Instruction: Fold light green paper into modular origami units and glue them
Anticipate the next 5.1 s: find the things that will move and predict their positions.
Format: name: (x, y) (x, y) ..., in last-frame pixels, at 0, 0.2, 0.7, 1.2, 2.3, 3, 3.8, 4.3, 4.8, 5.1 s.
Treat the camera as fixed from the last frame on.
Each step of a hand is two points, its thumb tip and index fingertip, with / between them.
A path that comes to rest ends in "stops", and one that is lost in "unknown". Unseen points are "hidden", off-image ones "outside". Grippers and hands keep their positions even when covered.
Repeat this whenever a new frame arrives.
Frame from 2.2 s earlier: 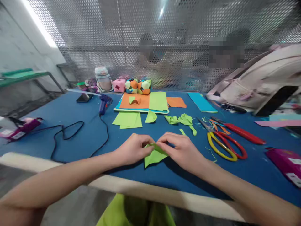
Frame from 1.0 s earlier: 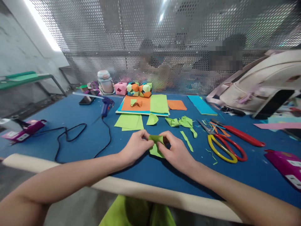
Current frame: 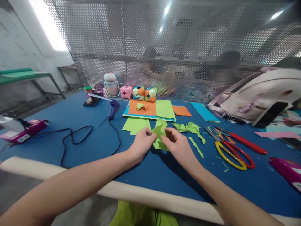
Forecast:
light green origami paper: (160, 137) (160, 137) (162, 139) (163, 141) (165, 145) (166, 147) (169, 152) (171, 151) stops
left hand: (155, 138)/(152, 137) (156, 137)/(152, 138) (160, 141)/(157, 137) (162, 140)/(163, 140) (166, 140)/(166, 144) (162, 140)/(167, 144) (167, 141)/(168, 144) (170, 138)/(170, 142) stops
right hand: (160, 136)/(160, 134) (164, 136)/(160, 137) (164, 135)/(162, 135) (167, 138)/(162, 139) (167, 140)/(163, 140) (171, 143)/(161, 140) (170, 146)/(171, 149) (172, 143)/(169, 145) (176, 142)/(170, 143) (177, 144)/(167, 143)

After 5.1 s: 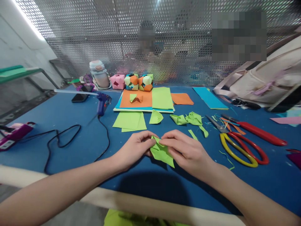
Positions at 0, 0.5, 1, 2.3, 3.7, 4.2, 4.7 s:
light green origami paper: (161, 152) (161, 152) (161, 156) (164, 155) (163, 146) (158, 144) (157, 147)
left hand: (160, 140)/(162, 141) (159, 139)/(161, 142) (156, 143)/(160, 146) (159, 142)/(158, 148) (163, 146)/(161, 140) (160, 146)/(159, 141) (162, 142)/(157, 144)
right hand: (169, 145)/(157, 145) (169, 147)/(156, 147) (161, 145)/(161, 149) (164, 143)/(161, 148) (166, 143)/(160, 131) (165, 141)/(164, 144) (166, 143)/(155, 142)

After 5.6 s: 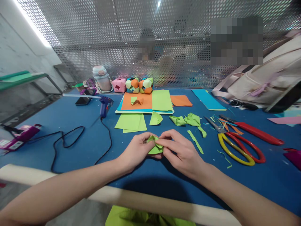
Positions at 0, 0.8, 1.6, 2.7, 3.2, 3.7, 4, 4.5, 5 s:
light green origami paper: (155, 146) (157, 147) (155, 149) (157, 141) (157, 141) (156, 138) (154, 138) (154, 140) (154, 141)
left hand: (163, 140)/(161, 142) (157, 139)/(161, 141) (157, 135)/(160, 141) (157, 141)/(156, 138) (152, 137)/(160, 133) (155, 133)/(156, 133) (157, 137)/(155, 135) (159, 139)/(157, 136) (157, 142)/(157, 135)
right hand: (164, 146)/(154, 143) (164, 142)/(158, 142) (167, 145)/(154, 142) (161, 139)/(162, 143) (163, 136)/(157, 141) (163, 138)/(158, 142) (161, 140)/(156, 139) (168, 142)/(159, 138) (171, 145)/(160, 142)

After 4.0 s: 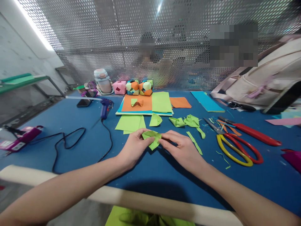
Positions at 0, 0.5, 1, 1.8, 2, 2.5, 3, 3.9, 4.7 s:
light green origami paper: (153, 139) (154, 141) (154, 142) (157, 145) (157, 145) (156, 146) (155, 143) (158, 144) (158, 146)
left hand: (157, 138)/(154, 136) (158, 140)/(156, 137) (157, 143)/(157, 136) (154, 142)/(161, 137) (155, 142)/(161, 138) (159, 145)/(159, 142) (157, 142)/(154, 139) (159, 138)/(163, 135) (157, 137)/(163, 138)
right hand: (160, 141)/(155, 140) (168, 143)/(158, 139) (171, 145)/(159, 143) (169, 144)/(162, 147) (169, 144)/(162, 146) (166, 142)/(163, 142) (161, 142)/(161, 147) (162, 138)/(160, 142) (163, 137)/(159, 145)

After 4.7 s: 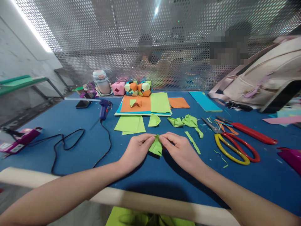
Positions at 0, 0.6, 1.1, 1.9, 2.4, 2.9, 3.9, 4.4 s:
light green origami paper: (156, 146) (156, 148) (157, 150) (159, 150) (159, 154) (151, 143) (152, 148) (156, 150)
left hand: (156, 137)/(161, 138) (157, 138)/(159, 143) (159, 141)/(159, 145) (157, 145)/(163, 145) (160, 151)/(158, 151) (154, 141)/(153, 139) (159, 146)/(155, 142) (159, 146)/(157, 147)
right hand: (161, 137)/(158, 145) (161, 138)/(158, 142) (161, 139)/(159, 142) (163, 139)/(161, 144) (159, 145)/(157, 151) (159, 143)/(160, 146) (156, 143)/(153, 143) (156, 142)/(152, 143)

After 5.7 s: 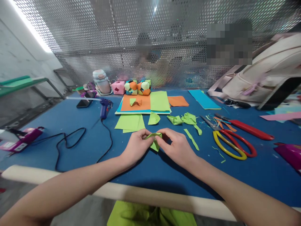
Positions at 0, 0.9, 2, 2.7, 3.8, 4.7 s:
light green origami paper: (155, 141) (155, 142) (154, 143) (155, 148) (154, 149) (157, 147)
left hand: (156, 137)/(154, 140) (157, 134)/(159, 131) (155, 134)/(156, 138) (157, 138)/(159, 141) (154, 138)/(154, 142) (153, 138)/(153, 141)
right hand: (157, 137)/(156, 137) (159, 135)/(160, 142) (159, 138)/(159, 143) (160, 139)/(160, 145) (158, 143)/(159, 150) (158, 143)/(161, 150)

